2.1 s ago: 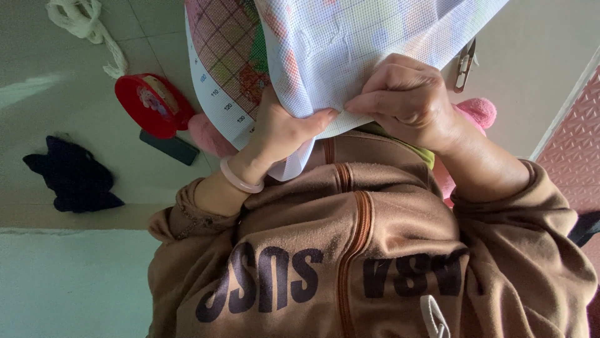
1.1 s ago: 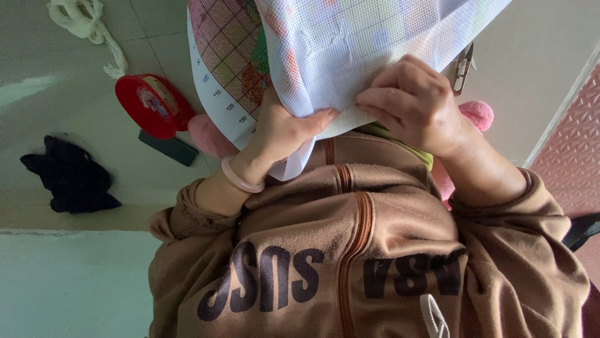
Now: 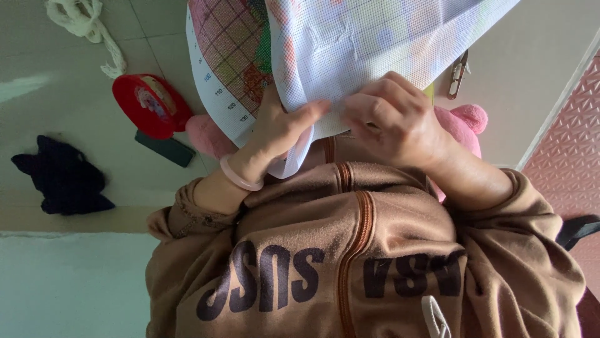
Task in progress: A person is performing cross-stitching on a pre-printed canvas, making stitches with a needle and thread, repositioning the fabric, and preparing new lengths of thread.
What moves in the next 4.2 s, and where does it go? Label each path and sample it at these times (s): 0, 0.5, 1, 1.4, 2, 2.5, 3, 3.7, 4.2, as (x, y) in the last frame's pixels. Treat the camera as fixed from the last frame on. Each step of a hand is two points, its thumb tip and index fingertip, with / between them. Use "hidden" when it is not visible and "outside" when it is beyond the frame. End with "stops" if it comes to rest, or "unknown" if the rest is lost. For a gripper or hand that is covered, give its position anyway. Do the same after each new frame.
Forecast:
printed cross-stitch canvas: (330, 56) (330, 51) (326, 47) (320, 46) (318, 53) (328, 52) (336, 51) stops
left hand: (335, 107)/(324, 108) (337, 102)/(321, 108) (339, 113)/(335, 97) (342, 109)/(330, 95) (337, 102)/(331, 104) (338, 92)/(337, 89) (342, 91)/(342, 86) (338, 86)/(341, 81) (340, 107)/(337, 115)
right hand: (348, 111)/(347, 104) (343, 105)/(347, 106) (340, 91)/(347, 95) (337, 67)/(339, 87) (376, 122)/(369, 123) (371, 127)/(374, 130) (368, 128)/(368, 128) (363, 132)/(364, 127) (372, 112)/(368, 110)

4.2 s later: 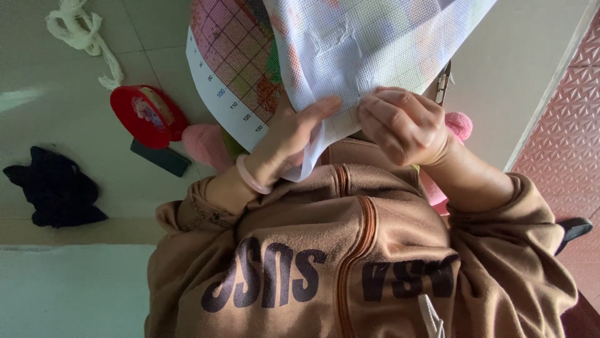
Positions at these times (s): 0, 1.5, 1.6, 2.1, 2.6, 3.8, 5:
printed cross-stitch canvas: (330, 56) (316, 61) (313, 65) (312, 66) (320, 80) (323, 66) (323, 66)
small thread snips: (442, 84) (442, 84) (442, 84) (442, 84) (442, 84) (465, 65) (326, 96)
left hand: (334, 109)/(331, 117) (309, 114)/(283, 130) (305, 118)/(280, 132) (277, 104)/(236, 92) (312, 88)/(305, 76) (302, 60)/(297, 69) (304, 65)/(285, 65)
right hand: (364, 113)/(360, 112) (340, 84)/(344, 88) (333, 95)/(338, 98) (355, 46)/(360, 52) (452, 89)/(454, 98) (461, 70)/(471, 66) (323, 104)/(315, 80)

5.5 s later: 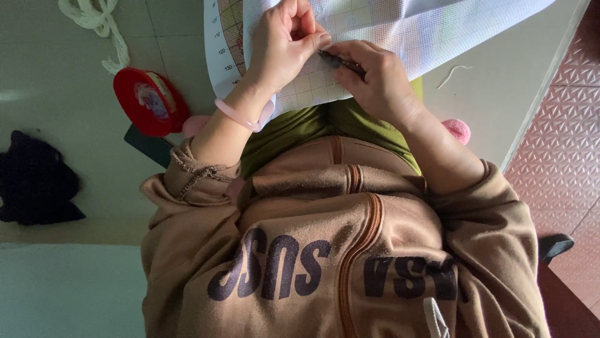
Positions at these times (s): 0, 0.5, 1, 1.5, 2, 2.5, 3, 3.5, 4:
printed cross-stitch canvas: (352, 33) (352, 33) (359, 48) (331, 48) (334, 115) (355, 126) (315, 141) (318, 141) (308, 137)
small thread snips: (341, 63) (556, 62) (483, 75) (443, 81) stops
left hand: (333, 36)/(311, 32) (434, 111)/(441, 116) (285, 29)/outside (320, 105)/(334, 81) (273, 164)/(281, 161) (84, 116)/(71, 105) (114, 100)/(116, 89) (133, 113)/(142, 106) (66, 124)/(66, 119)
right hand: (338, 72)/(330, 47) (544, 68)/(529, 59) (483, 98)/(475, 88) (448, 77)/(467, 59) (441, 143)/(451, 94) (302, 187)/(286, 168) (268, 218)/(250, 200) (278, 201)/(256, 205) (260, 163)/(233, 183)

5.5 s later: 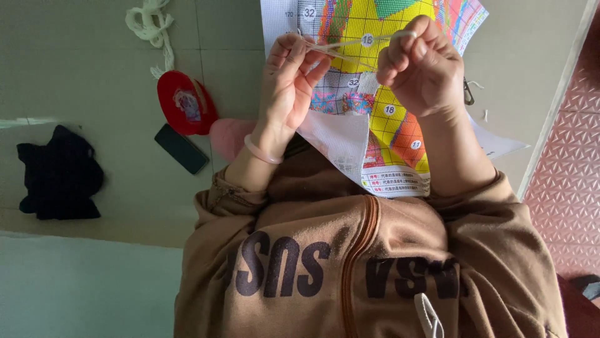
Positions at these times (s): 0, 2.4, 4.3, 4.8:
printed cross-stitch canvas: (370, 94) (389, 65) (378, 90) (378, 90)
length of white embroidery thread: (345, 47) (330, 18) hidden (301, 46)
left hand: (301, 45)/(300, 46) (337, 35)/outside unknown
right hand: (414, 46)/(408, 47) (264, 218)/(261, 211) (538, 21)/(550, 3) outside

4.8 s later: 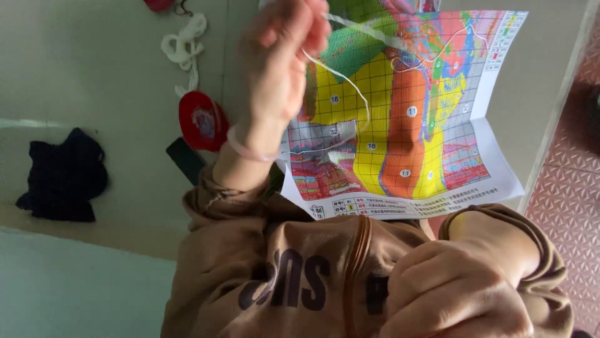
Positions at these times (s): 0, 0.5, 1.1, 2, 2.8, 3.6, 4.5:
sewing needle: hidden (379, 85) (378, 94) (366, 91) (367, 91) (376, 87) (366, 96)
length of white embroidery thread: (333, 70) (361, 107) (363, 113) (359, 107) (361, 110) (372, 103) (368, 112)
left hand: (304, 18)/(312, 10) (350, 96)/(351, 82) (358, 96)/(359, 80) (361, 97)/(355, 80) (358, 101)/(360, 87) (348, 87)/(370, 77) (363, 92)/(357, 96)
right hand: outside/(433, 337) (385, 96)/(386, 90) (391, 82)/(395, 82) (372, 97)/(369, 90) (373, 98)/(373, 93) (382, 85)/(383, 92) (373, 92)/(369, 96)

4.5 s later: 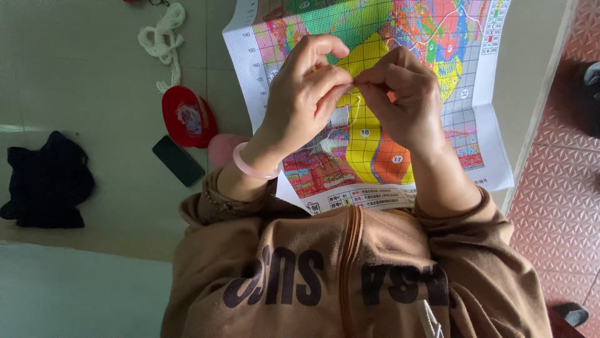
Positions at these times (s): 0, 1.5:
length of white embroidery thread: (357, 100) (200, 82)
left hand: (351, 79)/(344, 84) (54, 89)/(19, 76)

